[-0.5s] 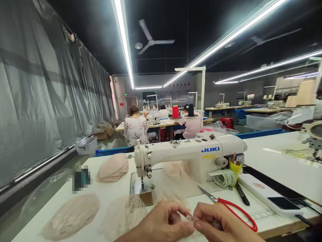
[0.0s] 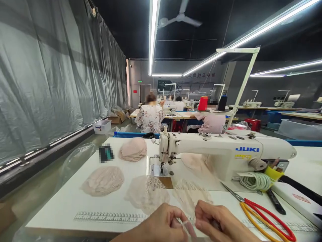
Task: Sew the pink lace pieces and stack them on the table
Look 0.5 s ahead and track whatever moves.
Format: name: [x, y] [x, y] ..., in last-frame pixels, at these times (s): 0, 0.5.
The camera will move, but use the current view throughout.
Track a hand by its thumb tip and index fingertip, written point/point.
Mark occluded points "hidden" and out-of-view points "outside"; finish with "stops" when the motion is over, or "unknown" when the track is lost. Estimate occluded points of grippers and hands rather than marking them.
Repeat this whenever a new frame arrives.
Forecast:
sheer pink lace piece: [189, 227] [194, 193]
left hand: outside/[195, 241] [185, 184]/[187, 184]
right hand: [197, 226]/[205, 238] [206, 189]/[212, 196]

